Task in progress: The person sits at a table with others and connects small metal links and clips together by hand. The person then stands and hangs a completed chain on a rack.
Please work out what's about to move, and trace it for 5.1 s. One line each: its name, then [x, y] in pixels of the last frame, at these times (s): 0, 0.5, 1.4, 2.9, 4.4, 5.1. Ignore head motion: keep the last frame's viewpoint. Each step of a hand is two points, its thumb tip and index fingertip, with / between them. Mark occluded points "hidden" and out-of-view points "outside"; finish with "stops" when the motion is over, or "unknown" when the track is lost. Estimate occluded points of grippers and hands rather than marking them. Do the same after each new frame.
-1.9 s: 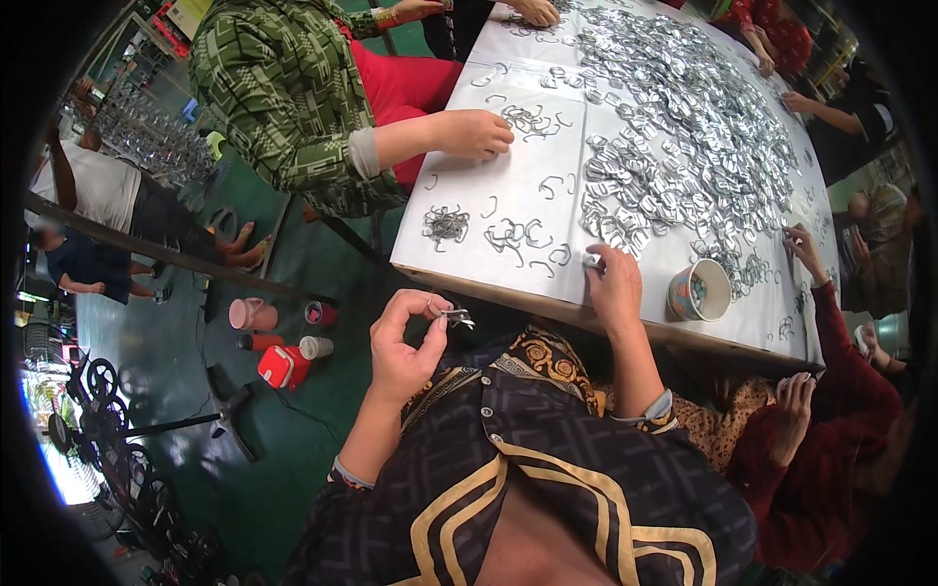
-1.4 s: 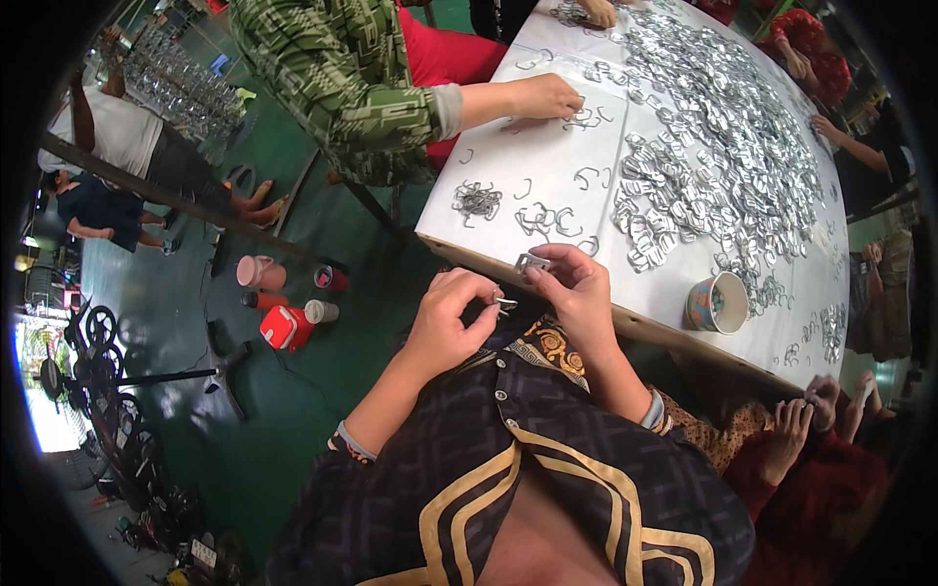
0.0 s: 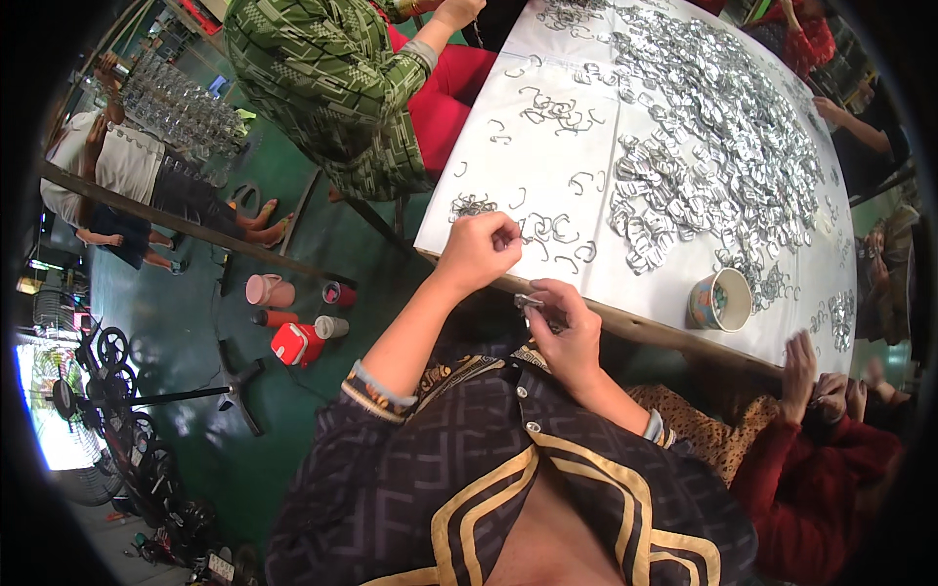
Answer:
chain of metal links and clips: [529, 303] [512, 301] [485, 304] [497, 315] [512, 315] [505, 308]
left hand: [516, 244]/[511, 243] [501, 307]/[494, 300] [470, 308]/[463, 307] [489, 331]/[487, 323] [527, 214]/[527, 214] [487, 315]/[482, 308]
right hand: [529, 310]/[536, 284] [517, 310]/[524, 281] [648, 246]/[654, 239] [508, 322]/[508, 310] [516, 323]/[518, 313] [515, 316]/[517, 306]

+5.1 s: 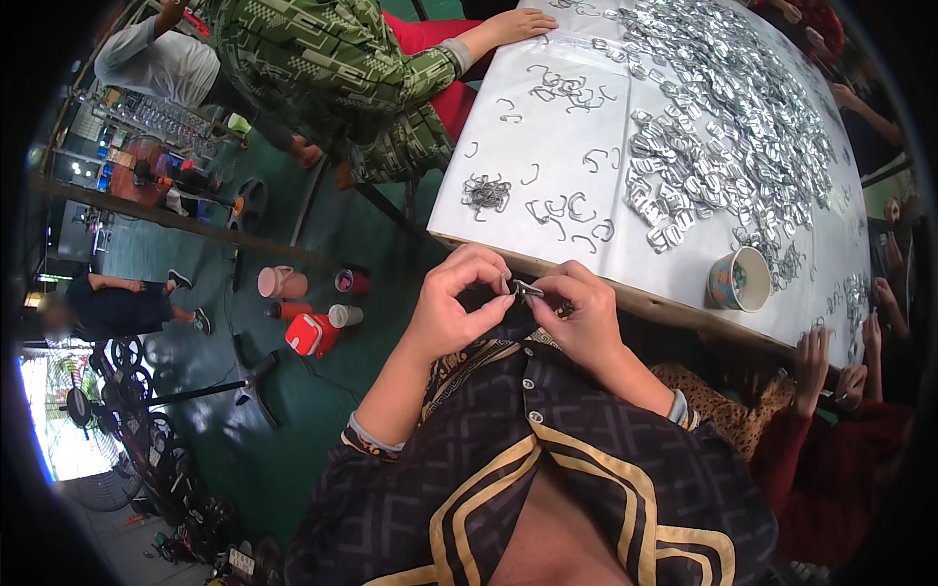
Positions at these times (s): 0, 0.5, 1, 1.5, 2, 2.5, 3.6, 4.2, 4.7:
chain of metal links and clips: [523, 290] [510, 299] [497, 287] [524, 291] [517, 292] [511, 294] [518, 280] [519, 288] [509, 281]
flat silver metal link: hidden hidden [682, 238] [533, 276] hidden hidden hidden hidden hidden
left hand: [505, 297]/[499, 290] [498, 300]/[489, 298] [482, 292]/[475, 290] [513, 299]/[503, 294] [507, 305]/[500, 298] [518, 235]/[521, 227] [498, 269]/[497, 272] [499, 270]/[500, 274] [488, 282]/[485, 279]
right hand: [534, 298]/[535, 287] [559, 287]/[568, 270] [677, 236]/[685, 233] [544, 288]/[550, 282] [530, 296]/[535, 288] [525, 304]/[529, 294] [533, 293]/[539, 288] [527, 301]/[532, 293] [654, 245]/[668, 237]

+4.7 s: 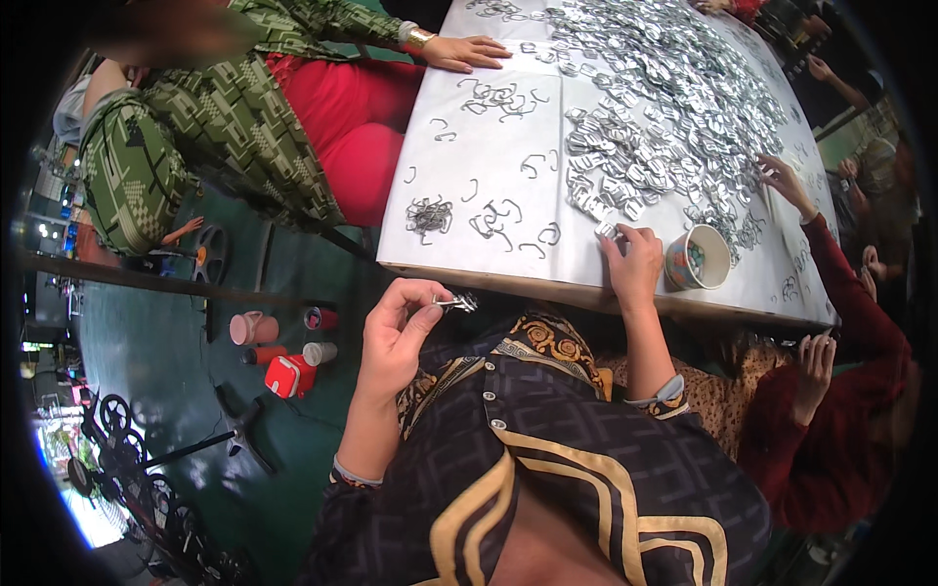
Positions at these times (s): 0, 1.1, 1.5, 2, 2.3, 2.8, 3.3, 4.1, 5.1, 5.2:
chain of metal links and clips: [459, 303] [479, 311] [483, 304] [485, 306] [481, 312] [485, 314] [482, 313] [483, 316] stops
flat silver metal link: [608, 231] [476, 300] hidden hidden hidden hidden hidden hidden hidden hidden
left hand: [438, 307]/[435, 304] [467, 316]/[467, 307] [475, 219]/[477, 215] [487, 203]/[487, 202] [482, 203]/[486, 202] [487, 210]/[485, 209] [484, 192]/[484, 193] [509, 182]/[521, 162] [510, 180]/[512, 179] [506, 180]/[509, 180]
right hand: [605, 241]/[618, 230] [489, 306]/[479, 287] [491, 309]/[481, 291] [492, 315]/[483, 293] [488, 320]/[481, 299] [490, 320]/[483, 297] [487, 320]/[479, 296] [487, 325]/[480, 300] [485, 324]/[478, 304] [483, 326]/[477, 307]

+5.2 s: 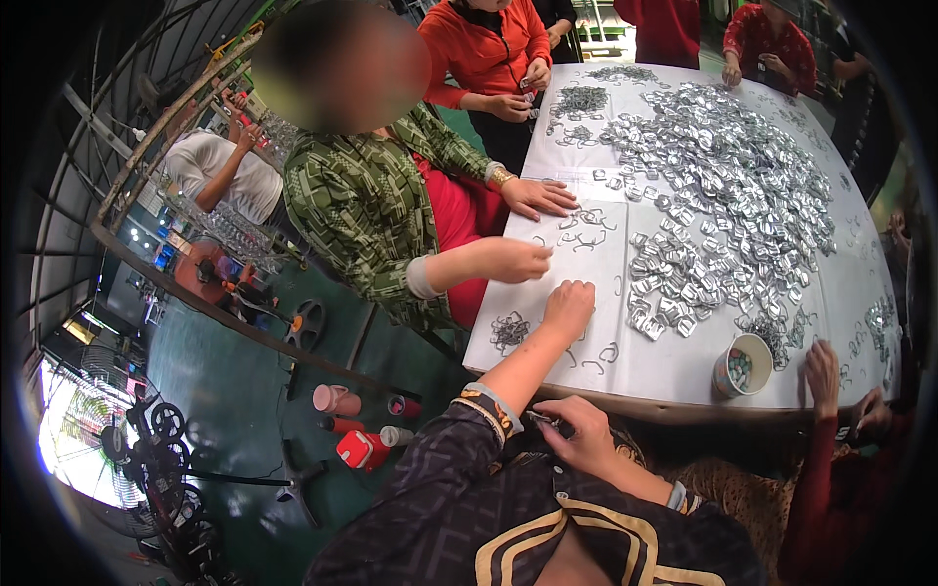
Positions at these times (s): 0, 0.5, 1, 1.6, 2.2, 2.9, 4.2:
left hand: [580, 300]/[582, 299] [568, 307]/[568, 304] [568, 316]/[567, 315] [594, 342]/[598, 338] [580, 341]/[580, 337] [560, 308]/[562, 308] [528, 411]/[523, 407]
right hand: [542, 423]/[538, 406] [542, 426]/[538, 408] [547, 423]/[540, 402] [542, 422]/[538, 404] [546, 423]/[540, 403] [548, 424]/[543, 404] [548, 410]/[551, 382]

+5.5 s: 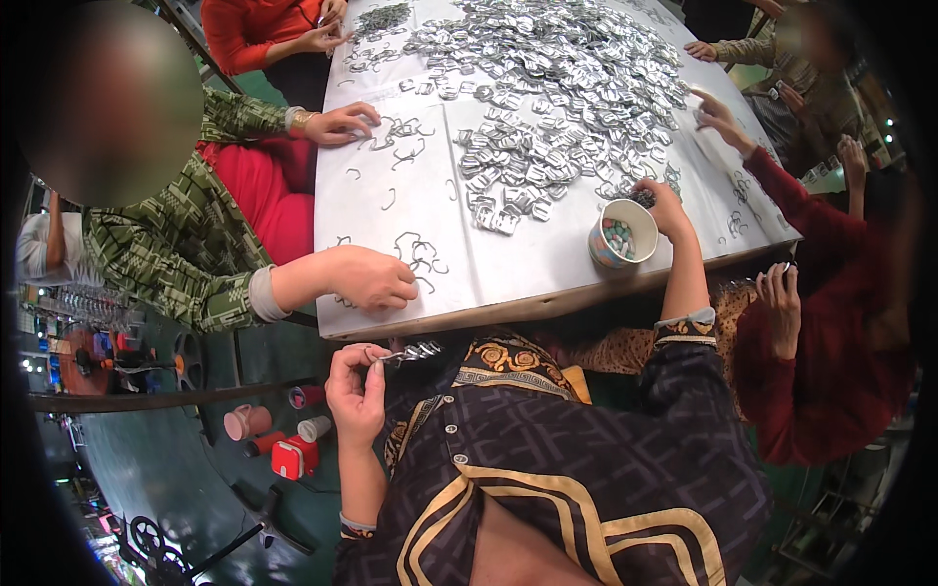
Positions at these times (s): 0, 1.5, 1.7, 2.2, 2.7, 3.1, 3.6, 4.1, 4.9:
flat silver metal link: hidden [495, 218] [486, 210] [501, 201] [411, 326] [415, 333] hidden hidden hidden
bunch of dark wire clips: [642, 196] [405, 210] stops
left hand: [376, 365]/[372, 359] [395, 370]/[388, 367] [394, 370]/[388, 367] [393, 368]/[387, 365] [400, 361]/[393, 356] [406, 363]/[396, 357] [412, 366]/[404, 360] [402, 272]/[402, 267] [410, 348]/[400, 345]
right hand: [629, 216]/[634, 188] [489, 208]/[491, 198] [481, 214]/[487, 195] [493, 209]/[498, 203] [410, 331]/[410, 327] [419, 345]/[420, 336] [423, 348]/[422, 341] [430, 356]/[427, 347] [434, 341]/[433, 329]

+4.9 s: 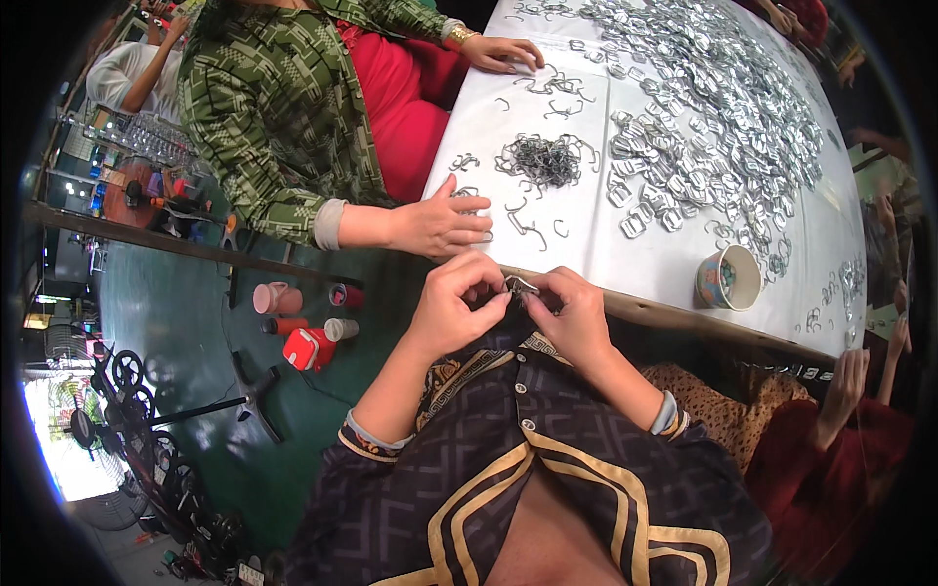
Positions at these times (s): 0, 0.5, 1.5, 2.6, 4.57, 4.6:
chain of metal links and clips: [519, 289] [516, 293] [490, 300] [518, 303] [531, 303] [534, 302]
flat silver metal link: [632, 226] [632, 226] [632, 226] [538, 281] hidden hidden
left hand: [505, 295]/[497, 288] [503, 301]/[497, 295] [473, 304]/[465, 303] [506, 311]/[499, 304] [526, 235]/[523, 232] [524, 247]/[521, 243]
right hand: [528, 298]/[531, 287] [523, 303]/[523, 291] [640, 257]/[650, 244] [536, 295]/[539, 288] [530, 312]/[534, 300] [532, 309]/[535, 298]

